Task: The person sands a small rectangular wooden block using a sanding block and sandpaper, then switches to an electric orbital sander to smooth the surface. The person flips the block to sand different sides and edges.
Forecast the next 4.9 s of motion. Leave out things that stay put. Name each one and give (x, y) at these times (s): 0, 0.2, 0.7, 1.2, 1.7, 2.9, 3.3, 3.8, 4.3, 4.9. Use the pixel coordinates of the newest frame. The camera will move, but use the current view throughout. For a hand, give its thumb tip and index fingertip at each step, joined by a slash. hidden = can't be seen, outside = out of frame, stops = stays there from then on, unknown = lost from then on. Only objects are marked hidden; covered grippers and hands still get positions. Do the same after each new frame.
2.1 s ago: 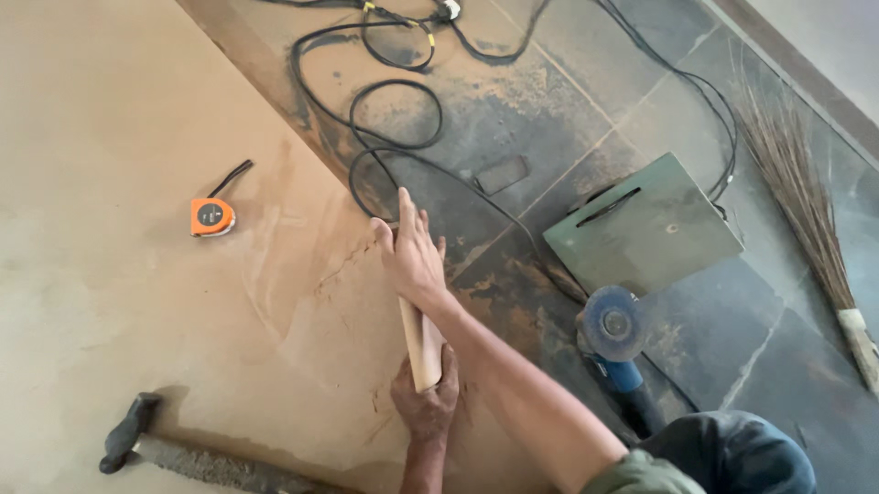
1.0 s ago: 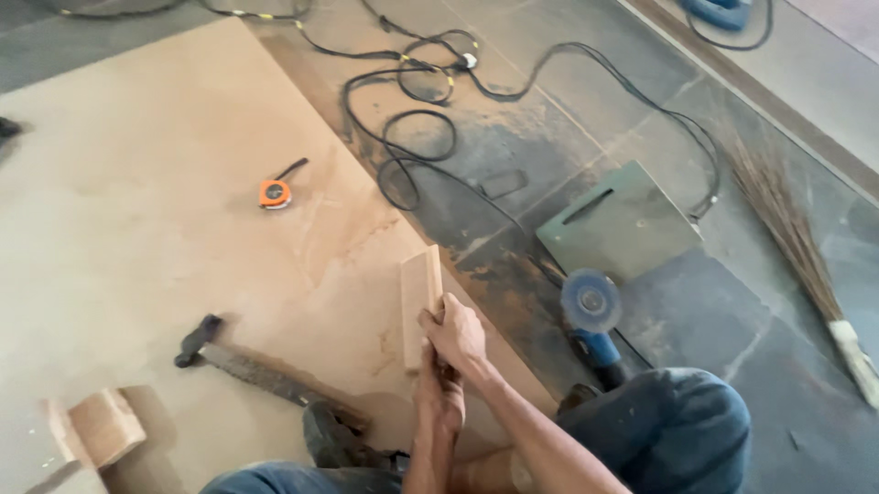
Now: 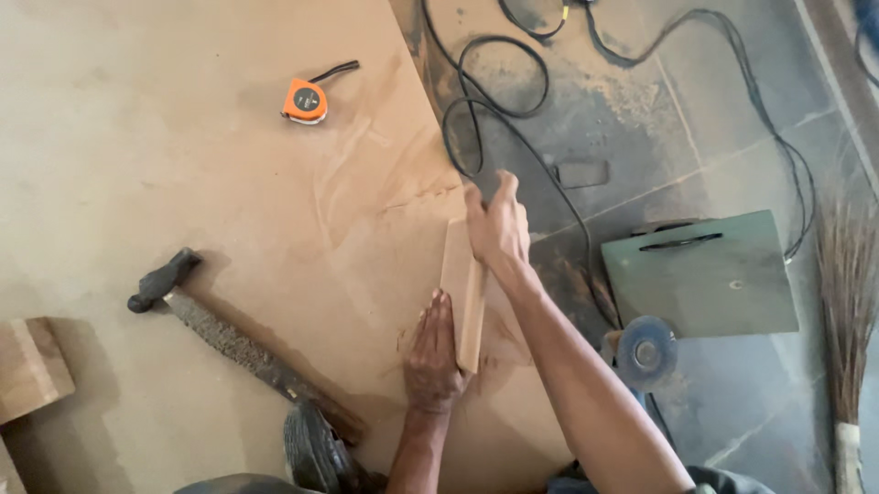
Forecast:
small rectangular wooden block: (464, 294) (460, 286) (460, 283) (461, 279) (461, 270) (471, 290) (464, 275) (465, 270) (470, 275) (483, 285)
folded piece of sandpaper: hidden hidden hidden hidden hidden hidden hidden hidden (484, 229) (456, 392)
left hand: (471, 336)/(439, 298) (460, 322)/(438, 292) (450, 329)/(438, 290) (453, 324)/(438, 293) (455, 319)/(439, 289) (453, 330)/(445, 292) (452, 319)/(440, 289) (456, 323)/(441, 284) (455, 322)/(446, 286) (463, 324)/(454, 288)
right hand: (469, 191)/(502, 177) (461, 216)/(498, 200) (461, 193)/(496, 178) (439, 290)/(487, 264) (444, 272)/(488, 253) (486, 166)/(520, 167) (441, 308)/(484, 283) (461, 214)/(498, 199) (477, 174)/(513, 156) (472, 321)/(502, 312)

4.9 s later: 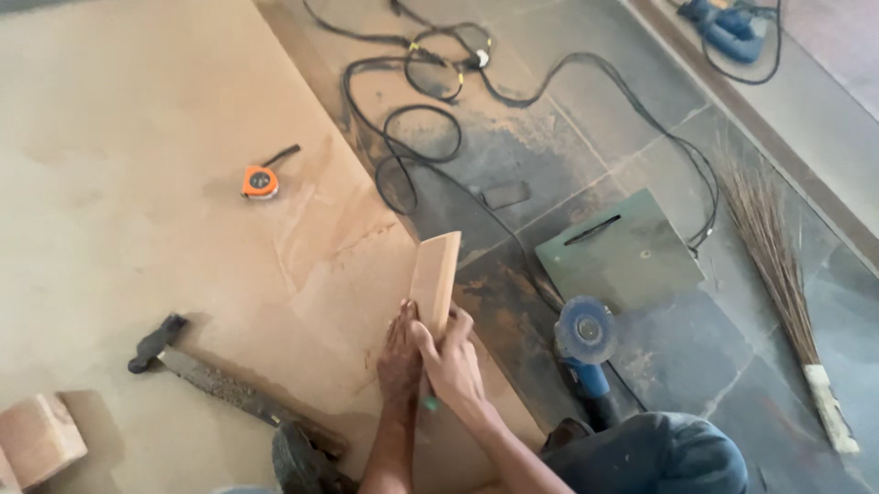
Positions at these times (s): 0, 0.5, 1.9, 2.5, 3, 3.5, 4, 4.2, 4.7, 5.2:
small rectangular wooden block: (433, 296) (414, 304) (413, 291) (407, 290) (403, 288) (412, 300) stops
folded piece of sandpaper: (429, 392) (476, 344) (444, 324) (433, 334) (424, 294) (415, 256) hidden hidden hidden hidden
left hand: (425, 334)/(408, 304) (449, 349)/(397, 302) (404, 255)/(382, 236) (382, 263)/(380, 238) (379, 263)/(375, 237) (396, 280)/(389, 248) (387, 271)/(385, 243) stops
right hand: (427, 327)/(455, 316) (492, 335)/(494, 318) (454, 342)/(447, 314) (455, 359)/(435, 324) (434, 309)/(417, 282) (434, 283)/(420, 256) (440, 314)/(427, 285) (432, 287)/(418, 259) (430, 287)/(416, 253) (442, 314)/(426, 284)

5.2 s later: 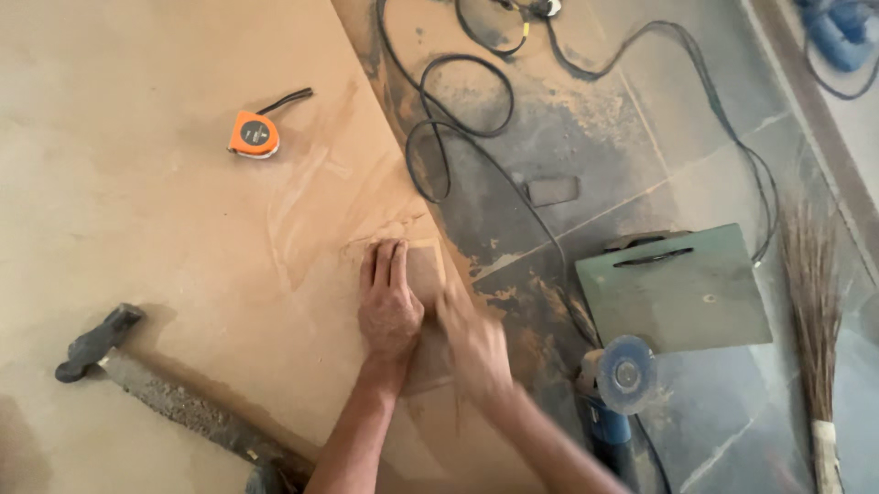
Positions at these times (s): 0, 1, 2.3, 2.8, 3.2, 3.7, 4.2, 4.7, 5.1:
folded piece of sandpaper: hidden hidden hidden (443, 313) (447, 351) (439, 262) (427, 241) (439, 306) (448, 361)
right hand: (453, 337)/(442, 301) (466, 402)/(455, 353) (440, 302)/(427, 258) (457, 348)/(442, 307) (465, 380)/(449, 332) (450, 283)/(447, 266) (438, 262)/(433, 238) (441, 285)/(428, 249) (462, 378)/(450, 339)

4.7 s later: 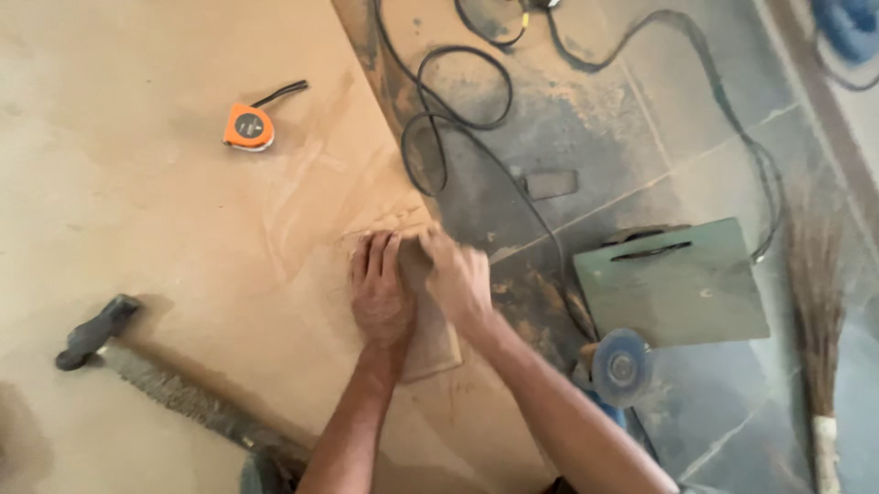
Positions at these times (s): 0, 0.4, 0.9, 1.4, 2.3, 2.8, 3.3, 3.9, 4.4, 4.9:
small rectangular wooden block: (424, 305) (418, 301) (420, 303) (410, 294) (418, 306) (417, 288) (403, 313) (398, 304) stops
folded piece of sandpaper: (435, 298) (445, 353) (450, 361) (447, 314) (445, 418) (498, 404) (515, 324) (457, 303) hidden hidden
left hand: (391, 269)/(392, 231) (387, 262)/(389, 230) (388, 269)/(389, 234) (382, 262)/(383, 224) (405, 264)/(400, 225) (425, 367)/(454, 280) (458, 345)/(430, 255) (444, 332)/(420, 258) (454, 318)/(423, 253) (420, 304)/(429, 251)
right hand: (437, 277)/(424, 239) (458, 370)/(446, 331) (464, 376)/(454, 344) (446, 313)/(448, 294) (468, 429)/(453, 404) (510, 403)/(503, 387) (517, 336)/(511, 320) (466, 319)/(463, 287) (471, 320)/(464, 279) (468, 310)/(460, 268)

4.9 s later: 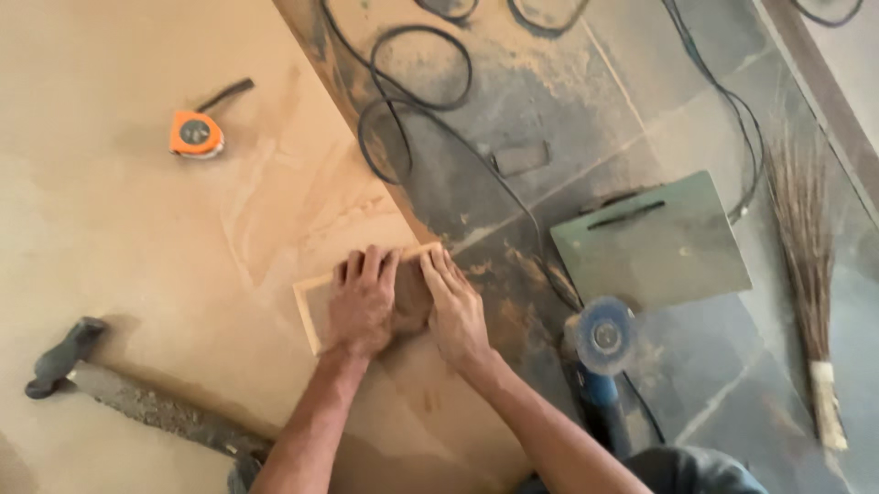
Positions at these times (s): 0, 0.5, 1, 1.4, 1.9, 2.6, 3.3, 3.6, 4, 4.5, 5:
folded piece of sandpaper: hidden hidden (414, 245) (420, 243) (424, 238) (442, 283) hidden hidden hidden hidden hidden
left hand: (394, 294)/(396, 241) (404, 312)/(393, 246) (419, 313)/(391, 248) (406, 292)/(391, 245) (411, 299)/(392, 245) (431, 307)/(392, 250) (412, 293)/(396, 242) (435, 297)/(396, 240) (427, 298)/(394, 243) (432, 308)/(400, 243) (433, 305)/(402, 245)
right hand: (442, 296)/(429, 255) (433, 272)/(417, 240) (432, 265)/(418, 238) (434, 262)/(429, 236) (432, 262)/(428, 235) (445, 295)/(443, 269) (434, 275)/(441, 243) (458, 319)/(448, 274) (449, 312)/(431, 265) (460, 315)/(439, 274) (464, 320)/(442, 279)

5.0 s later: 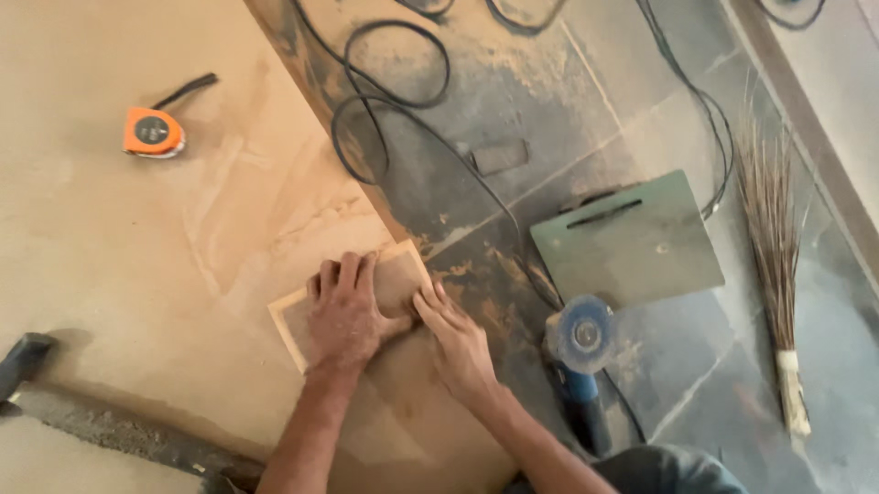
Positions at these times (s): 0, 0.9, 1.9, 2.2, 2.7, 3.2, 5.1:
folded piece of sandpaper: hidden (469, 254) (415, 248) (425, 275) (423, 266) (420, 256) hidden
left hand: (411, 319)/(377, 257) (418, 319)/(373, 255) (416, 316)/(382, 256) (420, 316)/(380, 254) (405, 312)/(387, 251) (399, 304)/(384, 257) unknown
right hand: (443, 333)/(419, 292) (475, 271)/(472, 252) (428, 272)/(422, 244) (440, 299)/(425, 262) (441, 296)/(422, 250) (438, 279)/(425, 246) unknown

